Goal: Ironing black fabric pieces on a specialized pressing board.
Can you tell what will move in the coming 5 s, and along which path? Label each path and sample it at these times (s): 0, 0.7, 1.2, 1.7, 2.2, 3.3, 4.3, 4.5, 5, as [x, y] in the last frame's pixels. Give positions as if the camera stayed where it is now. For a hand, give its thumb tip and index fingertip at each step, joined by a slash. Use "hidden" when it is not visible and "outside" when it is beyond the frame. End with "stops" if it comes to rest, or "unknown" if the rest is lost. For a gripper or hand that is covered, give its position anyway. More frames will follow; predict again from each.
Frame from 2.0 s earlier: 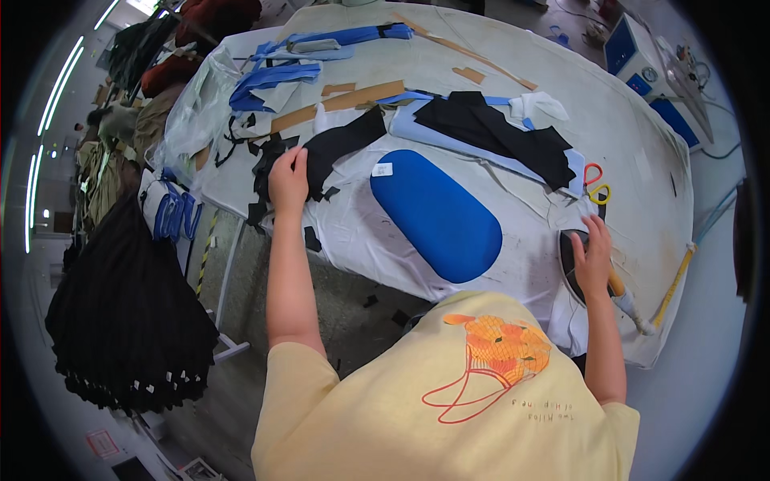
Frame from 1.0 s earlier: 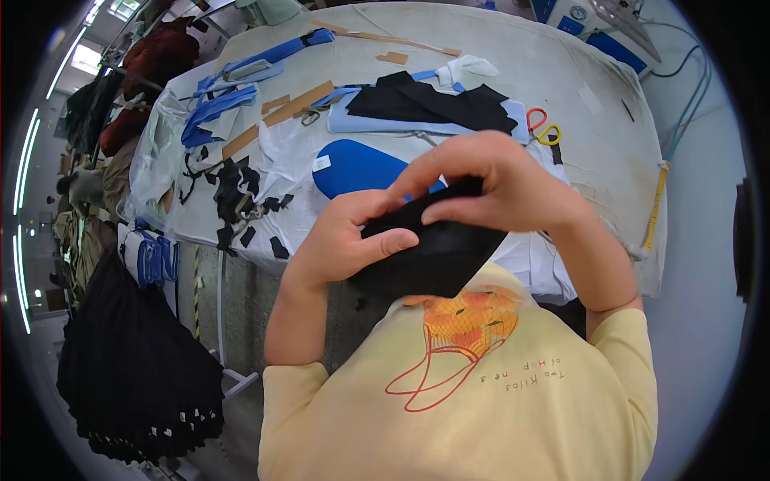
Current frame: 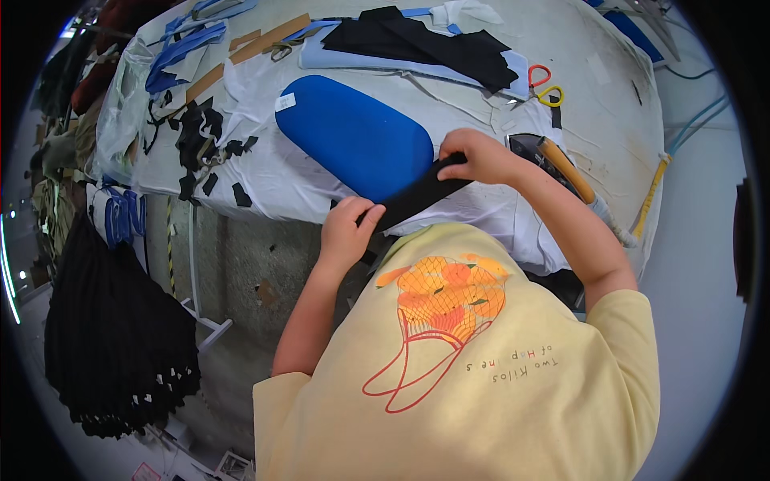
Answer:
black fabric collar piece: [415, 196] [405, 159] [397, 139] [409, 154] [410, 158] [392, 165] [403, 167] [400, 154] [400, 152]
steam iron with wooden handle: [556, 168] [556, 168] [556, 168] [556, 168] [544, 171] [528, 179] [539, 167] stops
left hand: [379, 211]/[371, 209] [395, 189]/[403, 161] [416, 188]/[419, 156] [401, 178]/[411, 144] [399, 174]/[408, 139] [352, 186]/[337, 186] [377, 193]/[379, 177] [405, 208]/[418, 186] [404, 216]/[406, 176]
right hand: [444, 177]/[447, 161] [403, 126]/[399, 109] [433, 156]/[430, 135] [433, 168]/[432, 127] [548, 171]/[556, 158] [539, 185]/[537, 158] [395, 125]/[405, 113] [419, 133]/[416, 122] [418, 147]/[401, 118]

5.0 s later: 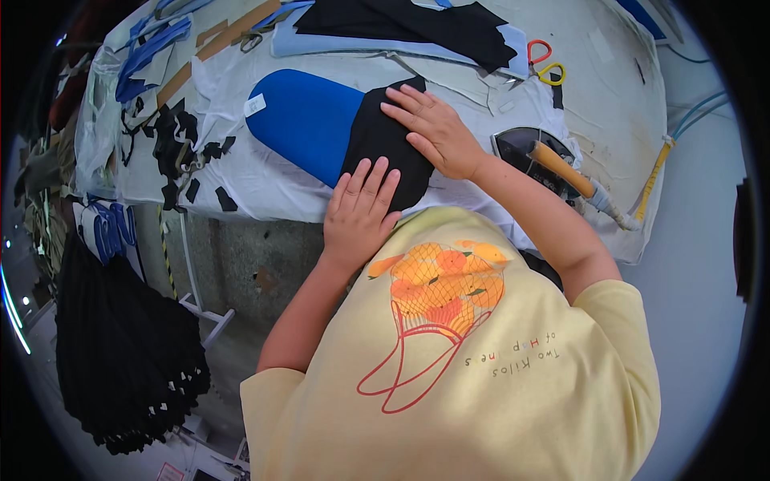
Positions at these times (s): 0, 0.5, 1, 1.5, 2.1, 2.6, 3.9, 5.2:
black fabric collar piece: [387, 147] [387, 143] [388, 143] [389, 140] [388, 154] [358, 137] [394, 146] [387, 135]
steam iron with wooden handle: [545, 166] [545, 166] [545, 166] [545, 166] [535, 165] [388, 187] [542, 156] [542, 156]
left hand: [397, 213]/[397, 171] [381, 201]/[379, 168] [383, 198]/[388, 157] [392, 209]/[399, 165] [356, 154]/[361, 132] [325, 143]/[323, 122] [374, 208]/[354, 190] [361, 197]/[384, 173]
right hand: [408, 140]/[386, 108] [418, 206]/[389, 174] [433, 192]/[409, 154] [425, 162]/[417, 114] [543, 162]/[550, 147] [414, 183]/[391, 178] [413, 88]/[417, 90] [424, 198]/[398, 180]

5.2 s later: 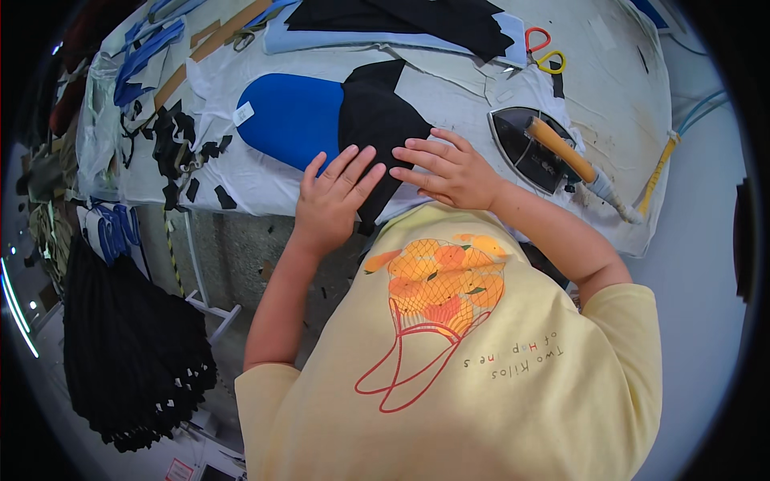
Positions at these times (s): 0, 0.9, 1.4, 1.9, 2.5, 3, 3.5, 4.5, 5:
black fabric collar piece: [381, 129] [374, 140] [354, 142] [379, 129] [438, 138] [262, 263] [276, 289] [324, 234] [297, 241]
steam iron with wooden handle: [541, 148] [475, 142] [423, 154] [532, 153] [541, 160] stops
left hand: [357, 192]/[379, 167] [353, 178]/[353, 148] [302, 174]/[296, 152] [380, 204]/[381, 193] [354, 274]/[370, 247] [205, 245]/[192, 221] [261, 312]/[221, 280] [300, 218]/[292, 209] [272, 210]/[267, 204]
right hand: [421, 191]/[393, 173] [515, 153]/[501, 129] [455, 158]/[436, 150] [537, 152]/[550, 126] [475, 73]/[452, 61] [319, 320]/[290, 240] [274, 332]/[264, 314] [337, 231]/[346, 216] [318, 236]/[324, 229]

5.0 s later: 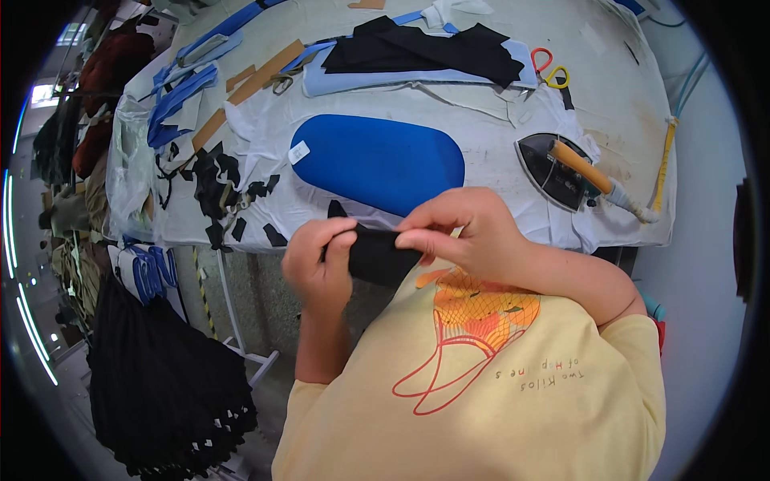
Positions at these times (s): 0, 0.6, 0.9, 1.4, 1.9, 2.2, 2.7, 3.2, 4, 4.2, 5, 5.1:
black fabric collar piece: [379, 253] [389, 184] [395, 186] [376, 182] [357, 187] [363, 180] [348, 172] [352, 169] [351, 172] [355, 173] [355, 188] [355, 183]
steam iron with wooden handle: [563, 170] [563, 170] [563, 170] [563, 170] [563, 170] [563, 170] [563, 170] [563, 170] [555, 167] [551, 167] [416, 128] [444, 135]
left hand: [351, 228]/[346, 223] [386, 145]/[379, 141] [391, 169]/[396, 149] [334, 182]/[328, 155] [314, 206]/[308, 204] [342, 181]/[347, 162] [390, 174]/[395, 148] [386, 182]/[390, 147] [385, 178]/[394, 144] [389, 179]/[394, 142] [341, 185]/[337, 157] [340, 190]/[337, 163]
right hand: [401, 245]/[404, 240] [423, 157]/[434, 153] [440, 177]/[418, 165] [434, 206]/[415, 172] [431, 211]/[410, 167] [430, 212]/[410, 168] [430, 212]/[410, 168] [444, 211]/[424, 167] [562, 180]/[570, 156] [558, 169]/[565, 152] [419, 127]/[407, 119] [457, 135]/[440, 121]

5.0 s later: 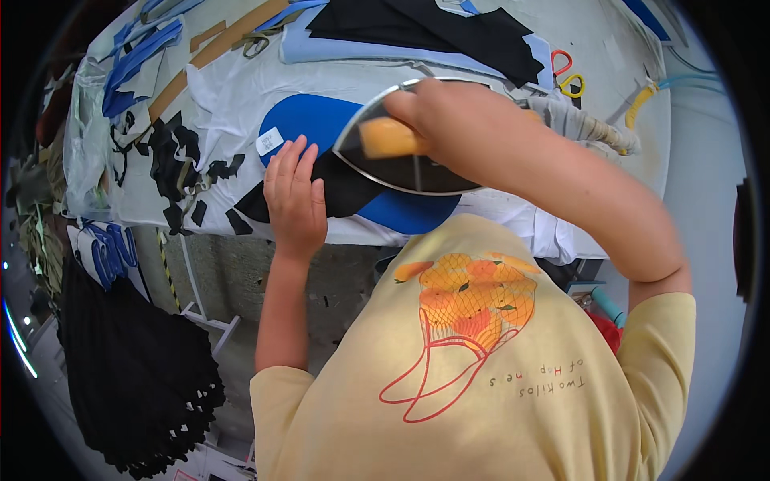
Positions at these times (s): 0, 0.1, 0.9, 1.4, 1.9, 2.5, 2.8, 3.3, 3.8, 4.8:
black fabric collar piece: [334, 186] [336, 181] [339, 163] [358, 163] [370, 159] [371, 141] [373, 139] [379, 167] [369, 174] [369, 137]
steam iron with wooden handle: [427, 138] [457, 149] [564, 171] [564, 171] [564, 171] [564, 171] [549, 167] [497, 143] [482, 146] [565, 158]
left hand: [318, 181]/[316, 147] [316, 186]/[315, 154] [338, 200]/[354, 182] [371, 192]/[363, 186] [390, 199]/[400, 177] [418, 193]/[415, 143] [405, 177]/[414, 141] [371, 168]/[380, 133] [301, 195]/[307, 163] [361, 220]/[356, 207]
right hand: [426, 132]/[412, 119] [467, 145]/[451, 126] [444, 150]/[448, 165] [431, 163]/[429, 140] [448, 141]/[419, 126] [485, 129]/[491, 97] [551, 180]/[567, 164] [527, 156]/[511, 130] [496, 129]/[489, 100] [427, 54]/[438, 62]

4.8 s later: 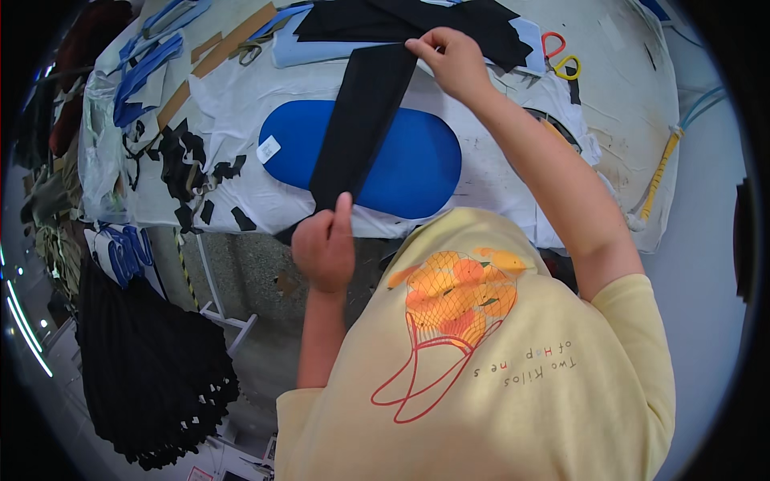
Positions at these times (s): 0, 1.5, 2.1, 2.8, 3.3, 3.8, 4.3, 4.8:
black fabric collar piece: [355, 132] [350, 139] [345, 148] [359, 140] [367, 121] [370, 125] [371, 133] [359, 143]
left hand: [352, 213]/[347, 200] [367, 173]/[362, 160] [358, 183]/[352, 174] [374, 182]/[383, 164] [385, 167]/[395, 141] [385, 159]/[396, 128] [379, 161]/[388, 132] [357, 203]/[375, 179]
right hand: [407, 47]/[421, 54] [393, 152]/[383, 134] [393, 150]/[388, 146] [421, 136]/[402, 116] [391, 94]/[401, 106] [394, 94]/[410, 103] [416, 172]/[392, 141] [417, 183]/[392, 148]

